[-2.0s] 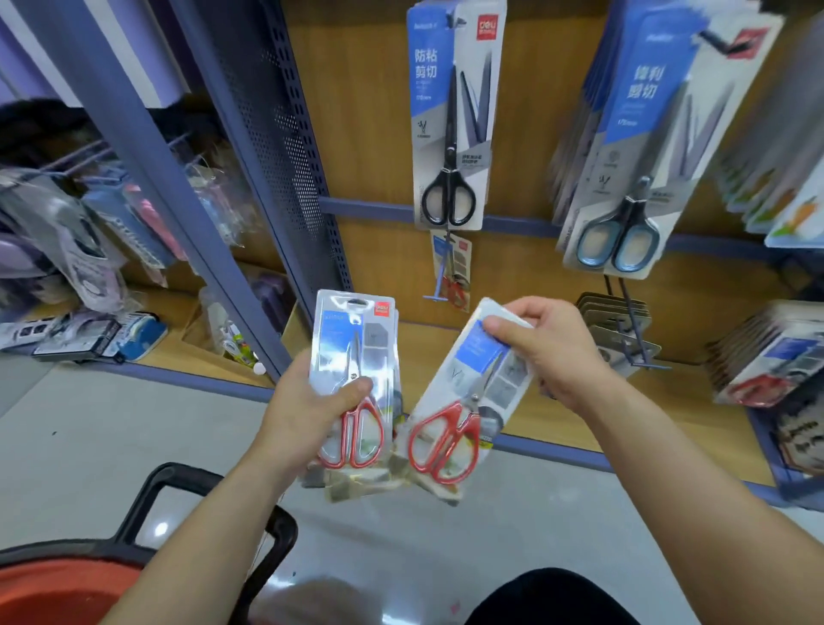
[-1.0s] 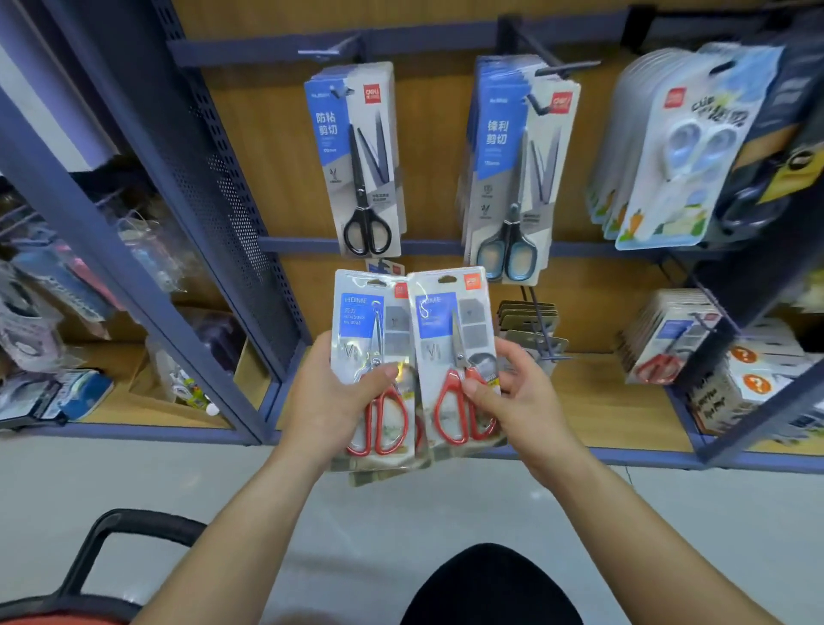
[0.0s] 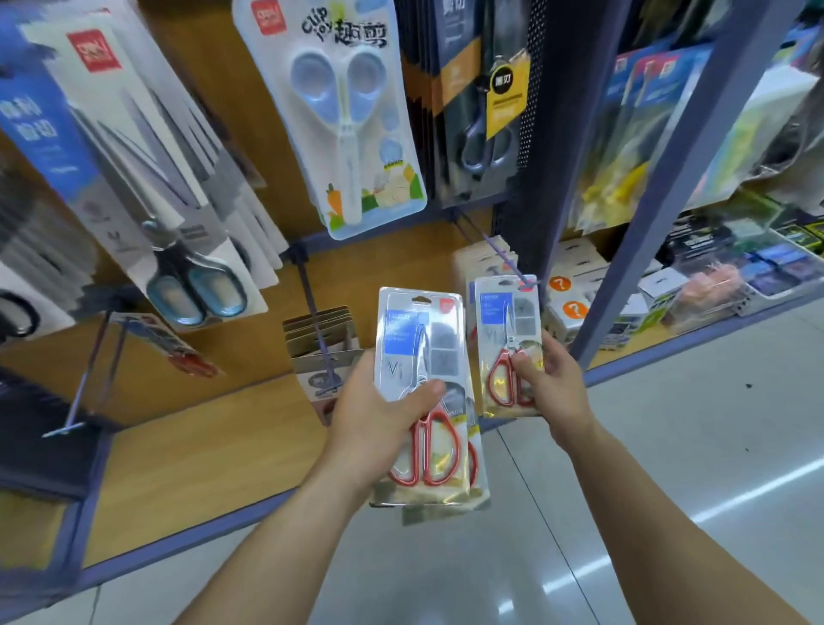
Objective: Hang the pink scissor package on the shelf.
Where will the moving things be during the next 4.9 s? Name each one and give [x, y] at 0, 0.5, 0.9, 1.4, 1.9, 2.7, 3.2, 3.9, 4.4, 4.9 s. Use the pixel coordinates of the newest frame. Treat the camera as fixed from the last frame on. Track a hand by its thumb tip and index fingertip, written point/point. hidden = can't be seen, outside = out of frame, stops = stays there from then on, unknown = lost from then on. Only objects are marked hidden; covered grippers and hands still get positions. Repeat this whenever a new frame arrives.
red-handled scissors package: [509, 345] [489, 314] [489, 314] [489, 314] [489, 314] hidden hidden hidden hidden hidden
red-handled scissors package: [422, 390] [407, 394] [422, 427] [482, 382] [508, 391] [489, 336] [486, 306] [486, 306] hidden hidden
red-handled scissors package: hidden hidden hidden [433, 400] [426, 397] [429, 408] [428, 407] [508, 388] [508, 342] [478, 300]
left hand: [437, 372]/[413, 352] [441, 383]/[420, 363] [442, 376]/[429, 363] [453, 391]/[433, 362] [416, 372]/[407, 356] [422, 378]/[413, 366] [421, 381]/[411, 370] [418, 378]/[409, 370] [421, 378]/[412, 367] [424, 373]/[414, 364]
right hand: [512, 351]/[519, 331] [494, 360]/[494, 355] [461, 407]/[459, 384] [501, 382]/[489, 398] [528, 403]/[518, 412] [509, 352]/[504, 360] [506, 348]/[513, 343] [512, 399]/[519, 381] [517, 344]/[519, 330] [484, 312]/[494, 301]

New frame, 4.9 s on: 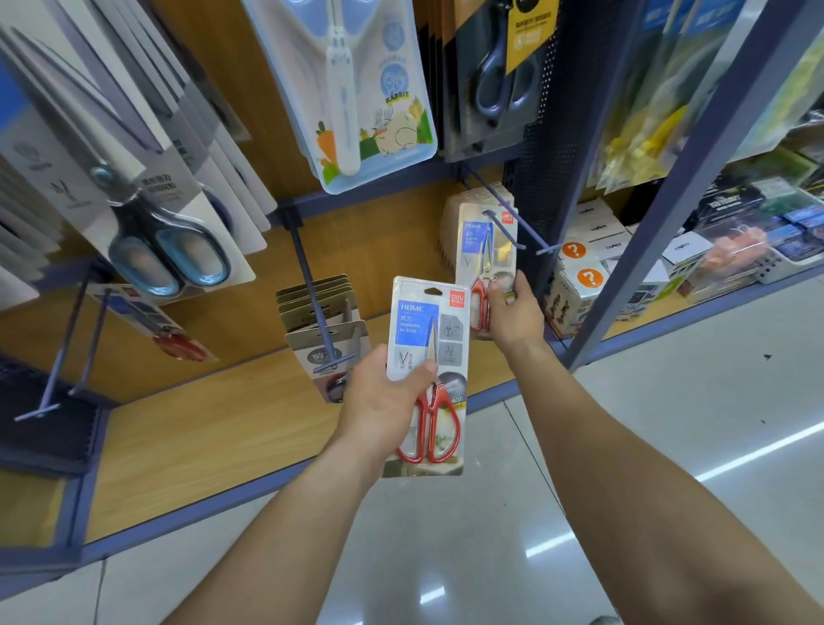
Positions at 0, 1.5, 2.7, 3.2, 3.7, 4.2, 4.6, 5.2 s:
red-handled scissors package: [427, 376] [490, 276] outside hidden hidden hidden hidden hidden
left hand: [433, 348]/[421, 338] [448, 375]/[440, 351] unknown
right hand: [495, 281]/[506, 268] [500, 286]/[520, 266] outside outside outside outside outside unknown

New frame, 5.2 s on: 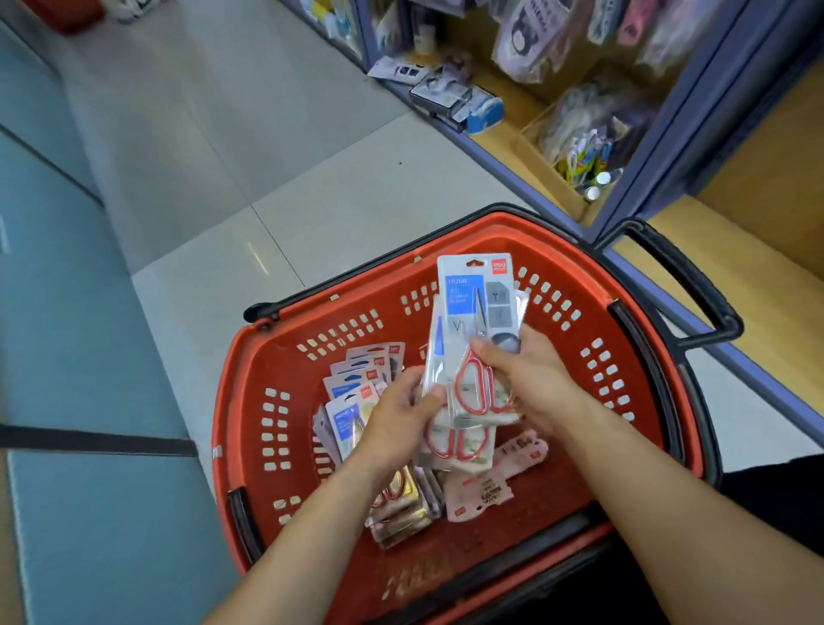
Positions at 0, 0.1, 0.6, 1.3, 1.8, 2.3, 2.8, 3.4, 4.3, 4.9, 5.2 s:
red-handled scissors package: [480, 338] [484, 346] [506, 367] [496, 378] [501, 381] [477, 393] [499, 375] [552, 377] outside outside outside
red-handled scissors package: hidden hidden hidden hidden hidden hidden hidden [497, 416] outside outside outside
large red-handled scissors package: hidden hidden hidden hidden hidden [412, 368] [454, 347] [473, 355] outside outside outside
left hand: [442, 386]/[450, 373] [431, 368]/[437, 361] [373, 408]/[344, 407] [402, 445]/[366, 444] [411, 470]/[403, 459] [411, 394]/[412, 371] [450, 350]/[441, 326] [515, 379]/[484, 333] outside outside outside
right hand: [471, 344]/[471, 328] [472, 353]/[469, 336] [497, 369]/[494, 355] [489, 377]/[488, 363] [491, 382]/[486, 368] [474, 390]/[462, 369] [491, 377]/[488, 352] [545, 372]/[551, 357] outside outside outside

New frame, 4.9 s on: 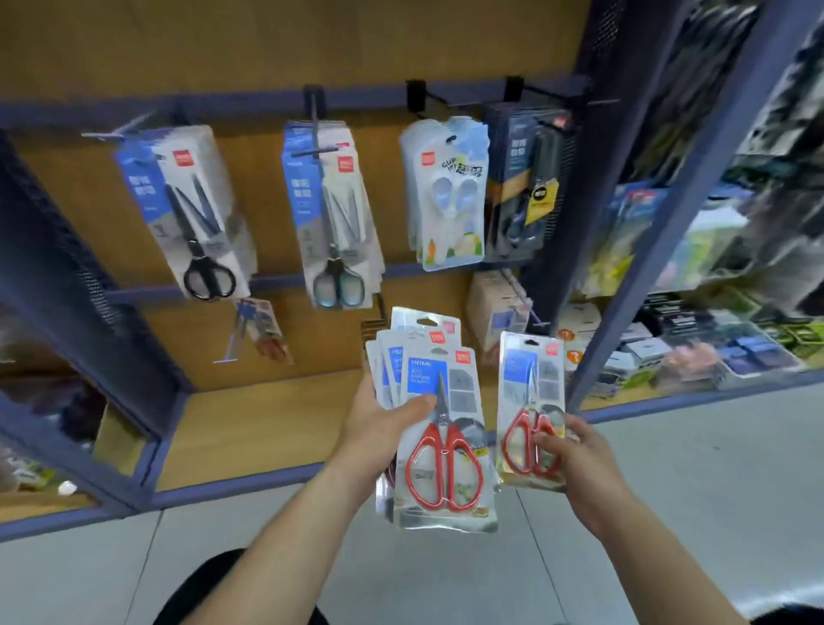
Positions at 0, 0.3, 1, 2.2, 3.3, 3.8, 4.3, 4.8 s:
red-handled scissors package: [530, 410] [532, 389] [517, 357] [504, 320] hidden hidden hidden hidden
red-handled scissors package: [443, 436] [455, 415] [456, 403] [474, 375] [512, 350] [507, 328] [507, 328] hidden
red-handled scissors package: hidden hidden hidden [439, 356] [453, 358] [452, 357] [476, 353] [514, 359]
large red-handled scissors package: [425, 393] [445, 388] [445, 383] [435, 380] stops
left hand: [436, 394]/[415, 370] [449, 388]/[433, 366] [449, 383]/[433, 363] [450, 377]/[429, 353] [446, 377]/[426, 355] stops
right hand: [531, 442]/[537, 421] [533, 413]/[539, 397] [521, 370]/[524, 358] [483, 396]/[482, 391] [517, 361]/[521, 352] [489, 376]/[483, 380] [480, 388]/[487, 385] [522, 385]/[528, 376]

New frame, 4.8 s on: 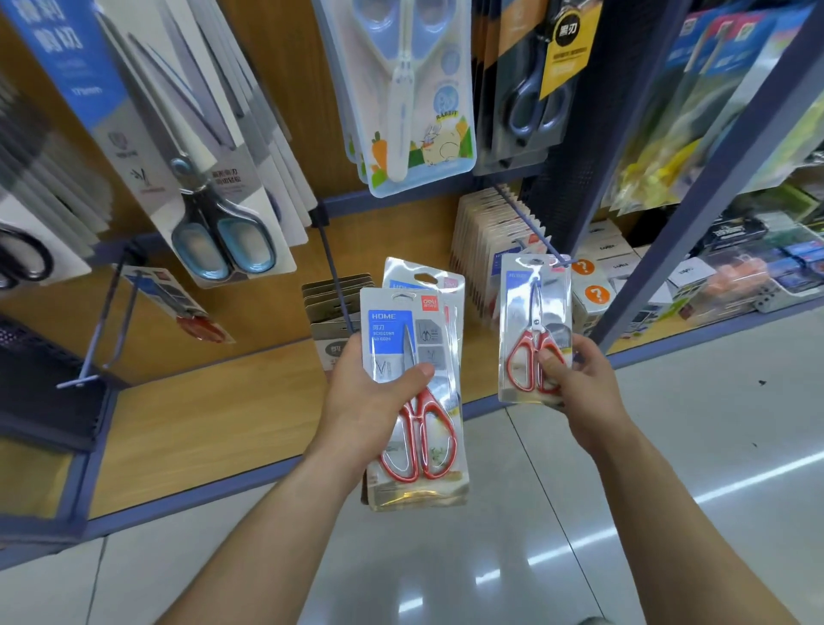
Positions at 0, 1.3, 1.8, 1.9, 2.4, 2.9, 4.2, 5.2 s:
red-handled scissors package: [536, 329] [518, 284] [518, 284] [518, 284] hidden hidden hidden hidden
red-handled scissors package: [412, 390] [442, 380] [518, 366] [530, 359] [537, 324] [510, 295] hidden hidden
red-handled scissors package: hidden [416, 429] [421, 394] [424, 400] [431, 396] [435, 398] [537, 338] [519, 297]
right hand: [540, 353]/[547, 338] [473, 395]/[467, 391] [534, 392]/[526, 387] [544, 384]/[539, 380] [553, 346]/[556, 346] [518, 318]/[526, 313] [553, 353]/[554, 342] [537, 304]/[529, 304]

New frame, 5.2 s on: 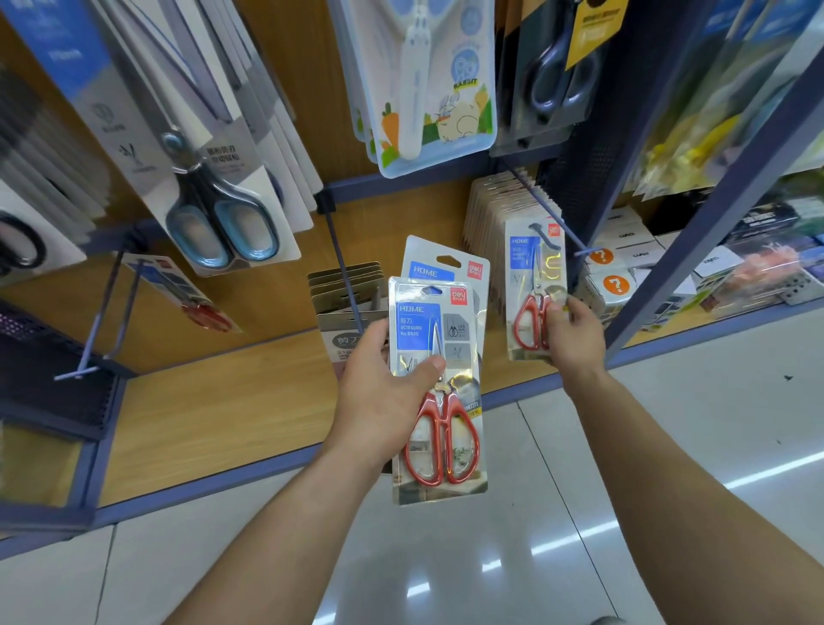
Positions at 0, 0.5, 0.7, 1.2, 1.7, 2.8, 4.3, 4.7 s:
red-handled scissors package: [438, 389] [443, 386] [453, 383] [558, 326] [538, 295] [558, 269] hidden hidden
large red-handled scissors package: [440, 353] [440, 352] [436, 352] [434, 357] [436, 356] [503, 351] [159, 410] [140, 307]
left hand: [442, 348]/[413, 320] [449, 348]/[416, 317] [449, 350]/[418, 322] [435, 338]/[411, 321] [435, 337]/[412, 319] [455, 371]/[442, 333] [38, 514]/[42, 501] [15, 519]/[18, 508]
right hand: [555, 295]/[545, 295] [476, 382]/[472, 373] [463, 398]/[475, 377] [572, 342]/[576, 333] [551, 304]/[551, 298] [516, 377]/[521, 352] [177, 418]/[186, 398] [191, 389]/[228, 359]

